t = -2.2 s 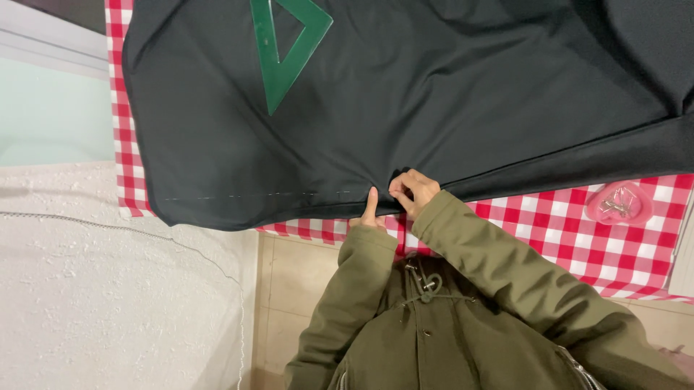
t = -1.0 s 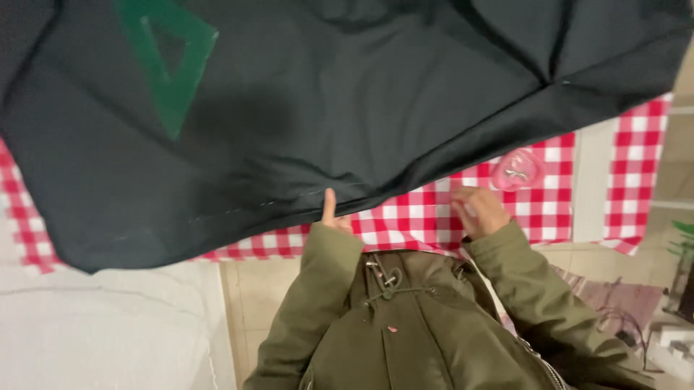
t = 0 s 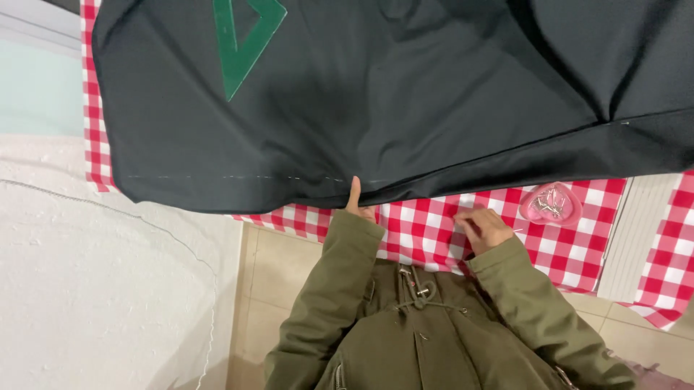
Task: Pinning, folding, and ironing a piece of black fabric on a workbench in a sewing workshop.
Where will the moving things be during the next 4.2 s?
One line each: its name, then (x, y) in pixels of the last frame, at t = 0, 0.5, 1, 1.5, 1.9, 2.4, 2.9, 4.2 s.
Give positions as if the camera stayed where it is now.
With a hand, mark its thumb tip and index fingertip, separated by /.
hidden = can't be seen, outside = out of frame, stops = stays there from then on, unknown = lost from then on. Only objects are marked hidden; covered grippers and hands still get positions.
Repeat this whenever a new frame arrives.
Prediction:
large black fabric: (380, 92) (363, 93) (354, 97) (352, 95) (355, 91) (364, 93) (353, 93) (359, 104)
silver sewing pin: hidden (397, 164) (364, 176) (366, 175) (366, 177) (373, 179) (356, 184) (356, 184)
left hand: (348, 185)/(360, 182) (350, 210)/(348, 184) (366, 208)/(358, 186) (368, 211)/(365, 184) (369, 213)/(368, 186) (372, 212)/(372, 183) (369, 216)/(372, 199) (357, 204)/(348, 195)
right hand: (460, 222)/(461, 214) (413, 173)/(413, 169) (381, 179)/(383, 177) (380, 178)/(381, 177) (378, 175)/(379, 175) (384, 181)/(386, 177) (426, 195)/(435, 187) (579, 102)/(576, 88)

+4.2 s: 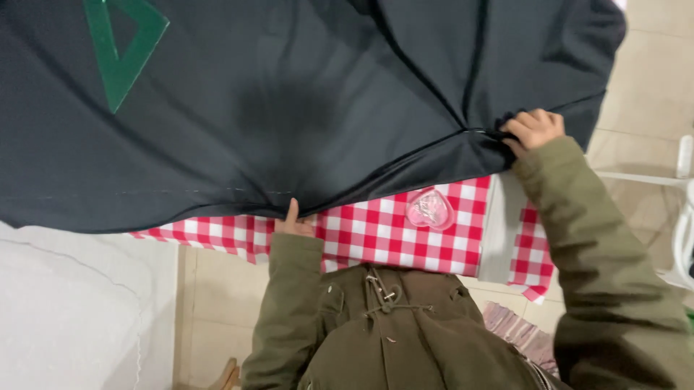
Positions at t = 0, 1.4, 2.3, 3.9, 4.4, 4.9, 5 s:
large black fabric: (309, 103) (338, 116) (298, 98) (331, 72) (342, 63) (283, 52) (271, 47)
left hand: (293, 205)/(285, 194) (369, 244)/(381, 222) (258, 225)/(234, 201) (67, 184)/(59, 150) outside outside outside
right hand: (506, 145)/(505, 132) (549, 160)/(540, 157) (458, 217)/(451, 203) unknown

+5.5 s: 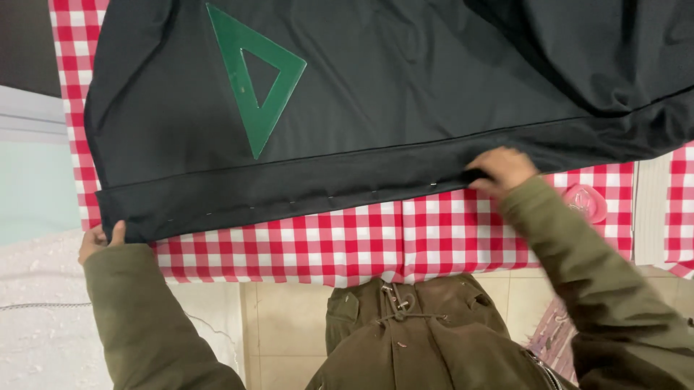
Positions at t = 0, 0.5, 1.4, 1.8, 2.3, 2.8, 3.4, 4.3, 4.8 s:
large black fabric: (390, 92) (390, 105) (360, 98) (366, 106) (396, 106) (382, 99) (417, 93) (356, 127) (338, 148)
left hand: (117, 221)/(110, 229) (115, 232)/(112, 227) (99, 197)/(75, 183) (307, 221)/(303, 185) (321, 234)/(315, 197) (291, 237)/(292, 211) (289, 230)/(263, 207) (277, 268)/(247, 252) (255, 303)/(224, 290)
right hand: (474, 185)/(471, 167) (468, 207)/(465, 203) (428, 233)/(428, 194) (337, 224)/(323, 184) (386, 228)/(375, 177) outside outside outside (692, 74)/outside

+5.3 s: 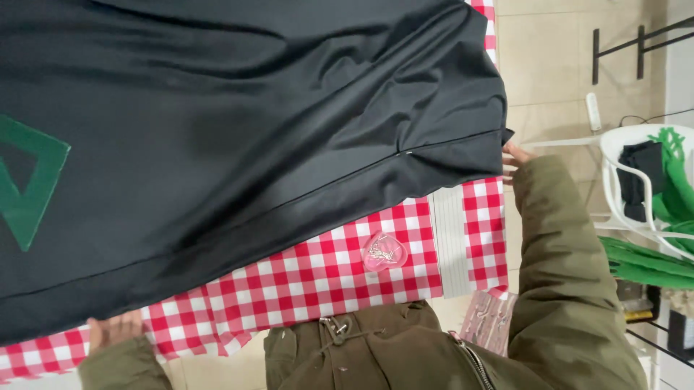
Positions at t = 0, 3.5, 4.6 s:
large black fabric: (239, 141) (228, 54) (228, 63)
left hand: (100, 327)/(112, 308) (111, 86)/(91, 49) (271, 227)/(284, 188)
right hand: (511, 147)/(499, 149) (466, 69)/(501, 32) (518, 168)/(518, 169)

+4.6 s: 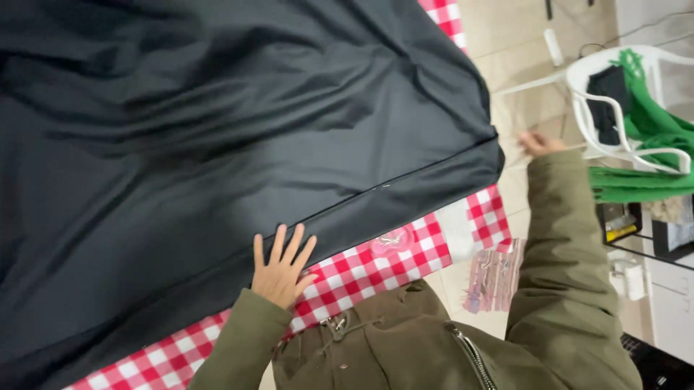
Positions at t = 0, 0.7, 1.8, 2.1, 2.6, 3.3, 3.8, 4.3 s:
large black fabric: (228, 146) (249, 135) (209, 169) (193, 146) (159, 152) (147, 167) (140, 167) (129, 167)
left hand: (315, 277)/(315, 238) (311, 273)/(311, 238) (184, 303)/(174, 286) (106, 301)/(80, 285) (119, 268)/(104, 250) (139, 272)/(122, 237) (194, 281)/(177, 249) (195, 284)/(175, 254)
right hand: (524, 134)/(524, 135) (529, 134)/(526, 130) (413, 216)/(413, 202) (364, 217)/(365, 195) (247, 274)/(231, 237) (215, 286)/(190, 250) (224, 267)/(200, 227) (289, 213)/(289, 177)

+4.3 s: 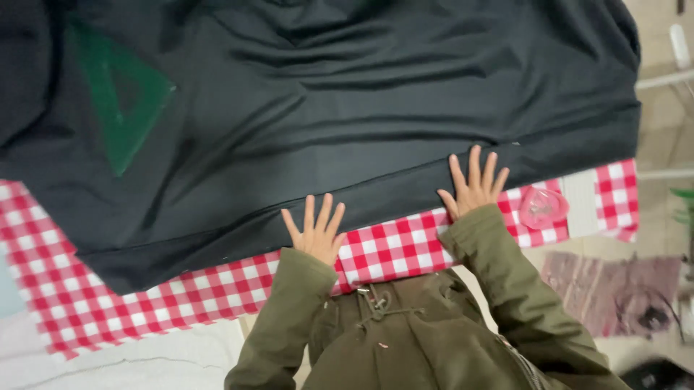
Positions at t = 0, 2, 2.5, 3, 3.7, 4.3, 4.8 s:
large black fabric: (325, 119) (301, 121) (284, 137) (320, 145) (322, 146) (342, 142) (353, 132)
left hand: (347, 235)/(342, 204) (49, 245)/(34, 238) (35, 203)/(19, 202) (133, 210)/(121, 182) (201, 231)/(201, 214) (288, 275)/(294, 238) (294, 269)/(297, 232)

